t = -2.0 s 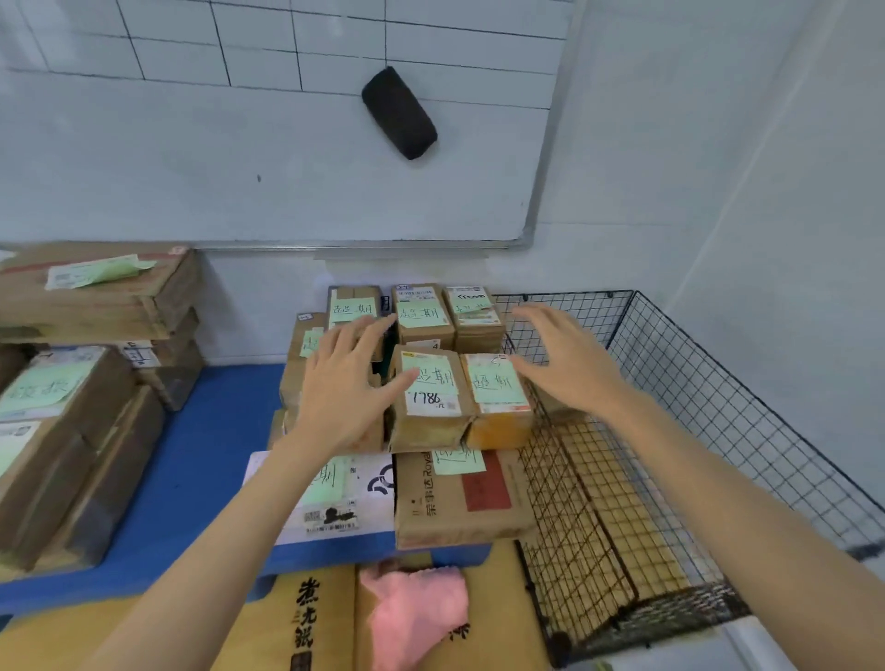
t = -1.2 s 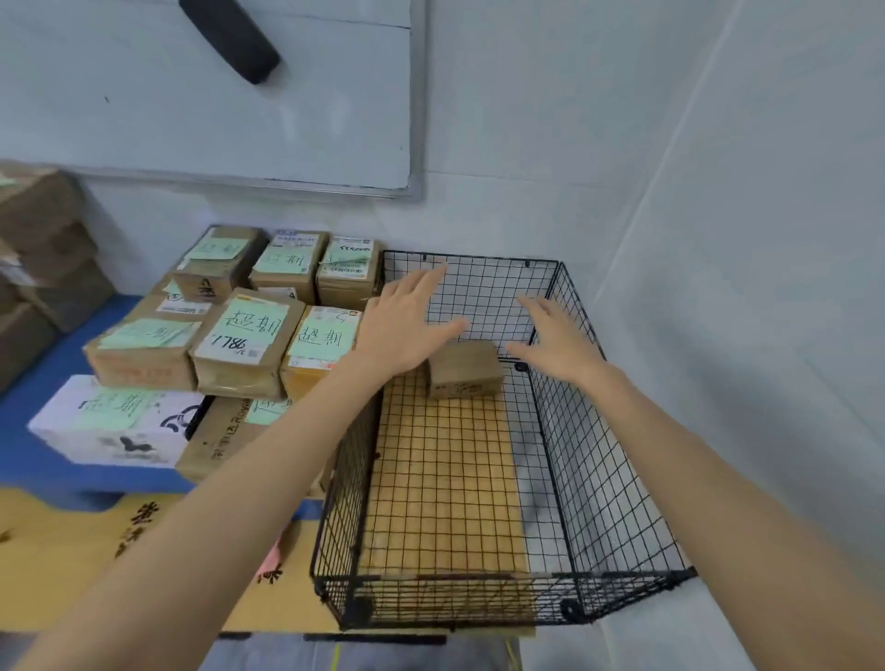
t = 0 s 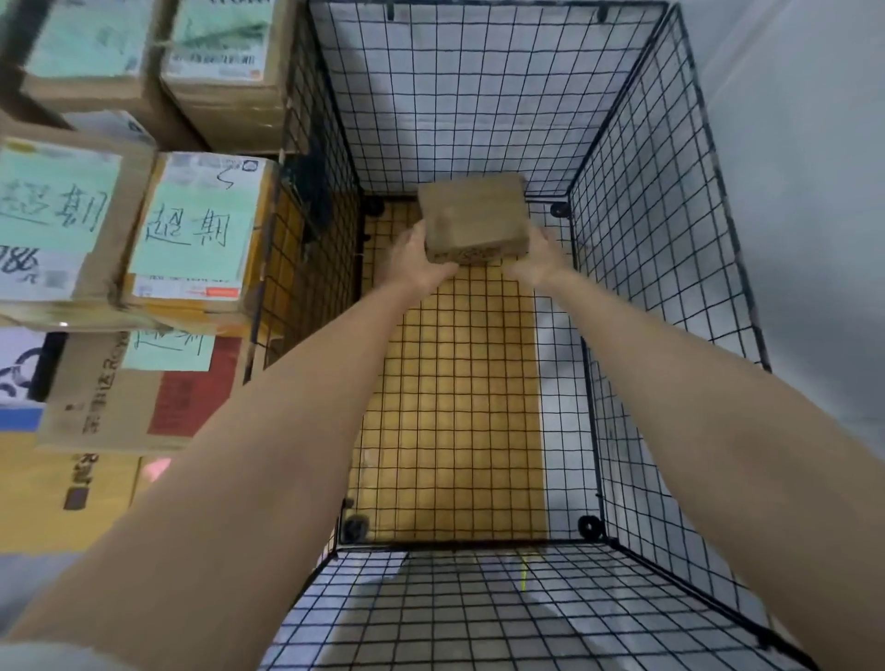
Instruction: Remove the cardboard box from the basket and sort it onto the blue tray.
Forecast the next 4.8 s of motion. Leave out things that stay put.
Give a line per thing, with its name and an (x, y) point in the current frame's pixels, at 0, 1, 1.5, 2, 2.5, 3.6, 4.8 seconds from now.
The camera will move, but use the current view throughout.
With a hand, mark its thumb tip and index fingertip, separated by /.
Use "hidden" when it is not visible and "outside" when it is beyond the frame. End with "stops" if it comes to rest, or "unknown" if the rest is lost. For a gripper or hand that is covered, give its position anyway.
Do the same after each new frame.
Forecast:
small brown cardboard box with green note: (474, 219) (471, 253) (490, 138) outside hidden hidden hidden
left hand: (458, 264)/(430, 216) (453, 300)/(416, 259) (463, 209)/(410, 155) outside unknown
right hand: (500, 270)/(517, 222) (496, 292)/(520, 251) (513, 206)/(561, 150) outside unknown

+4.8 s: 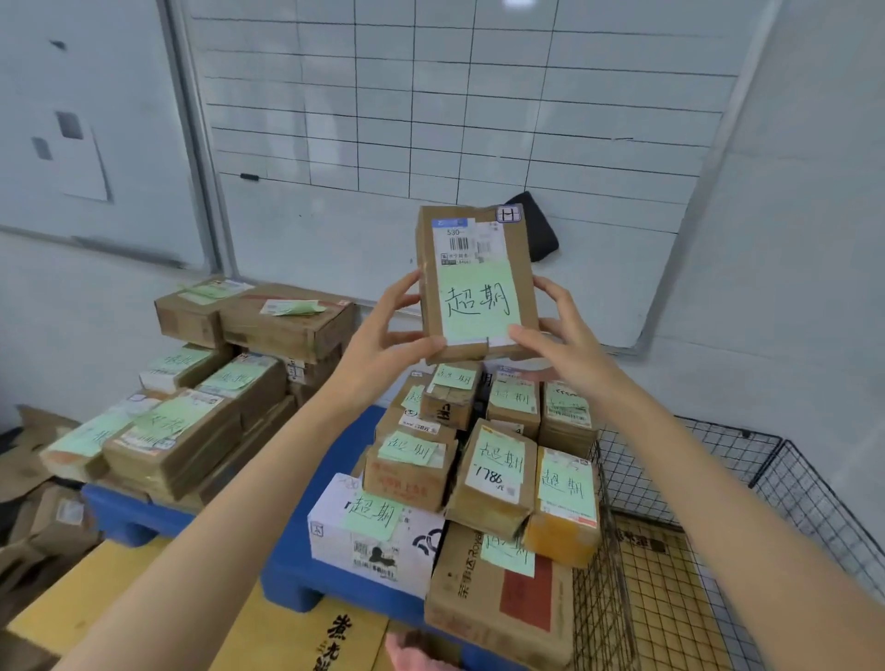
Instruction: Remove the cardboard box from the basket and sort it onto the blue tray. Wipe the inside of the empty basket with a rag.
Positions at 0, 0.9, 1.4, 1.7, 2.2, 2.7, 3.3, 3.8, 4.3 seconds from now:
small brown cardboard box with green note: (477, 282) (517, 386) stops
pink rag: (415, 657) (415, 657) (415, 657) (415, 657) (415, 657) (415, 657) (415, 657) outside outside
left hand: (444, 337)/(424, 265) (489, 390)/(487, 370) (496, 381)/(483, 360) (499, 400)/(493, 370) (508, 415)/(501, 384) (502, 544)/(490, 478) outside/(329, 616) outside outside
right hand: (509, 326)/(529, 275) (568, 388)/(581, 363) (573, 404)/(587, 380) (569, 415)/(584, 381) (610, 457)/(631, 403) (632, 566)/(651, 484) outside/(436, 644) outside/(389, 665) outside

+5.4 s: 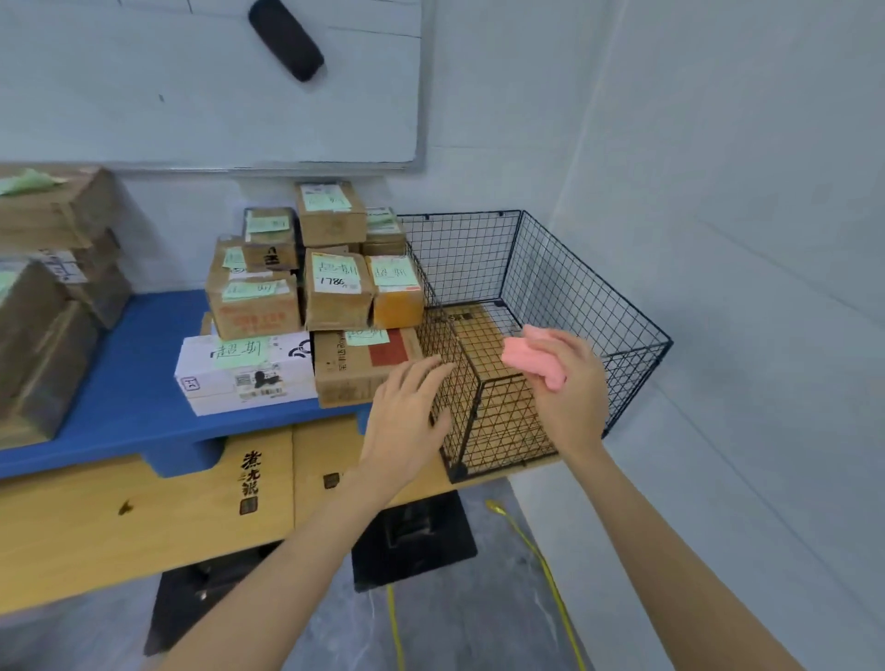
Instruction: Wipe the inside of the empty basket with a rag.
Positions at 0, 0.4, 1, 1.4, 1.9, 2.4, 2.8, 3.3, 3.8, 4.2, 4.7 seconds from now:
pink rag: (534, 360) (534, 380) (555, 388) (508, 389) (572, 387) (547, 394) (598, 378) (535, 390) (529, 394) (572, 385) (533, 392)
left hand: (444, 406)/(448, 362) (491, 395)/(491, 361) (486, 389)/(486, 382) (489, 386)/(486, 383) (487, 387)/(487, 383) (487, 388)/(487, 380) (484, 388)/(484, 379) (491, 389)/(487, 381) stops
right hand: (525, 370)/(529, 342) (541, 394)/(536, 363) (566, 372)/(556, 364) (510, 382)/(501, 373) (597, 363)/(588, 359) (584, 378)/(566, 357) (639, 369)/(618, 352) (574, 377)/(560, 362) (573, 398)/(550, 365) (619, 390)/(593, 356) (565, 396)/(556, 382)

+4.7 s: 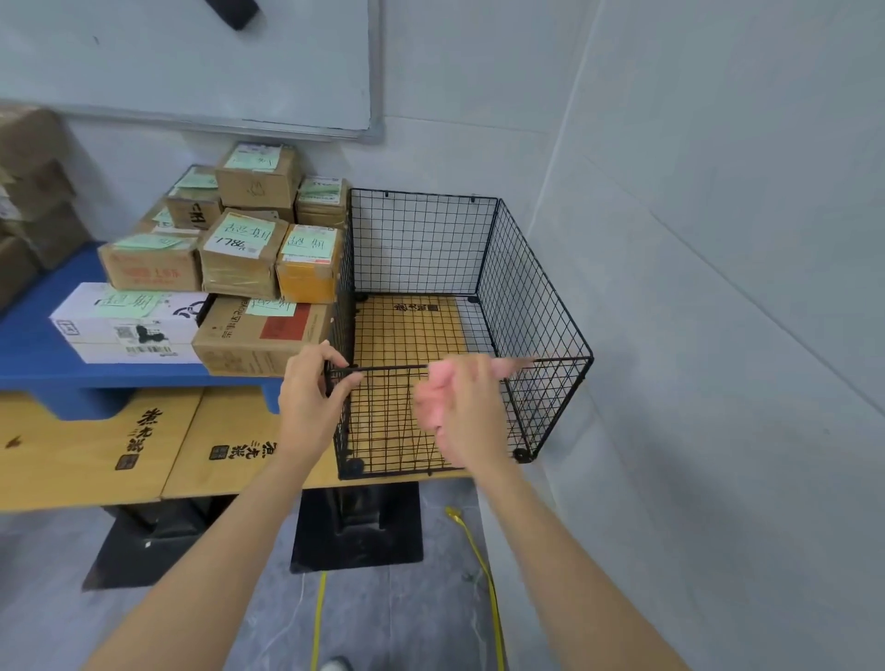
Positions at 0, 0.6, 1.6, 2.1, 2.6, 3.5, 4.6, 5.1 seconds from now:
pink rag: (441, 394) (552, 392) (534, 333) (506, 338) (470, 354) (428, 372) (410, 356) (395, 387)
left hand: (357, 376)/(346, 366) (357, 375)/(346, 365) (358, 376)/(346, 368) (358, 376)/(347, 368) (358, 377)/(347, 366) (357, 373)/(344, 358) (336, 351)/(295, 330) (347, 351)/(303, 347)
right hand: (444, 401)/(432, 383) (578, 383)/(565, 356) (542, 333)/(552, 291) (497, 349)/(507, 309) (463, 359)/(460, 334) (411, 351)/(405, 337) (378, 352)/(369, 353) unknown

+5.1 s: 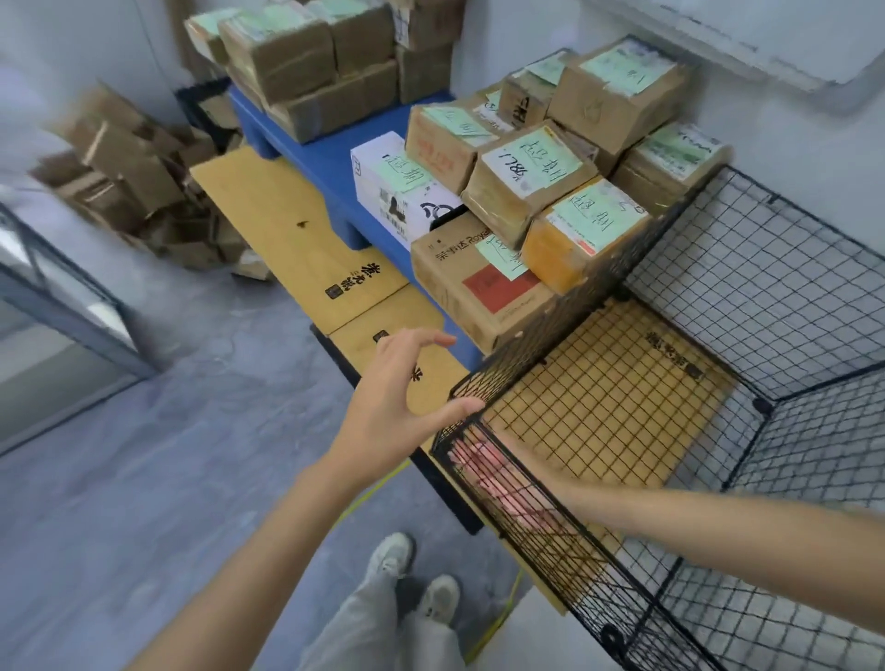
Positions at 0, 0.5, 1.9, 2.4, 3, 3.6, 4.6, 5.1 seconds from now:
pink rag: (513, 469) (494, 462) (505, 442) (563, 512) (631, 594) (617, 551) (554, 518) (576, 551)
left hand: (484, 397)/(458, 343) (480, 403)/(468, 357) (478, 400)/(476, 368) (488, 400)/(491, 367) (574, 441)/(581, 398) (576, 440)/(581, 401) (568, 445)/(569, 408) (571, 440)/(567, 401)

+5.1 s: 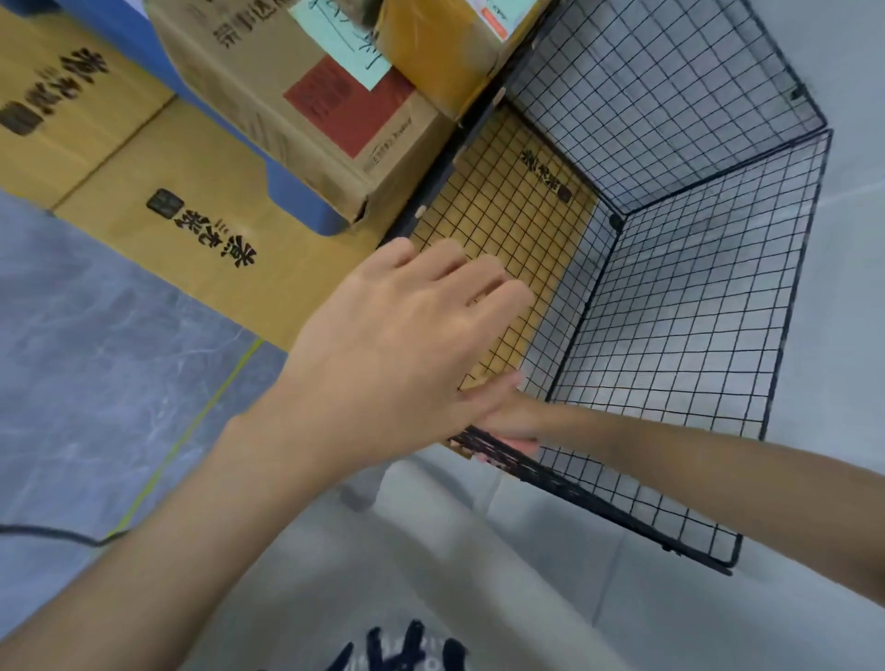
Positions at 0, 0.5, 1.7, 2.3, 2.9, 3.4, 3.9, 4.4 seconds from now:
pink rag: (490, 424) (501, 431) (453, 214) (420, 252) (414, 267) (456, 240) (524, 154) (560, 185)
left hand: (516, 361)/(497, 300) (514, 361)/(507, 298) (429, 294)/(366, 137) (429, 301)/(365, 148) (422, 314)/(375, 137) (445, 311)/(422, 126) (500, 157)/(488, 14) (524, 232)/(556, 62)

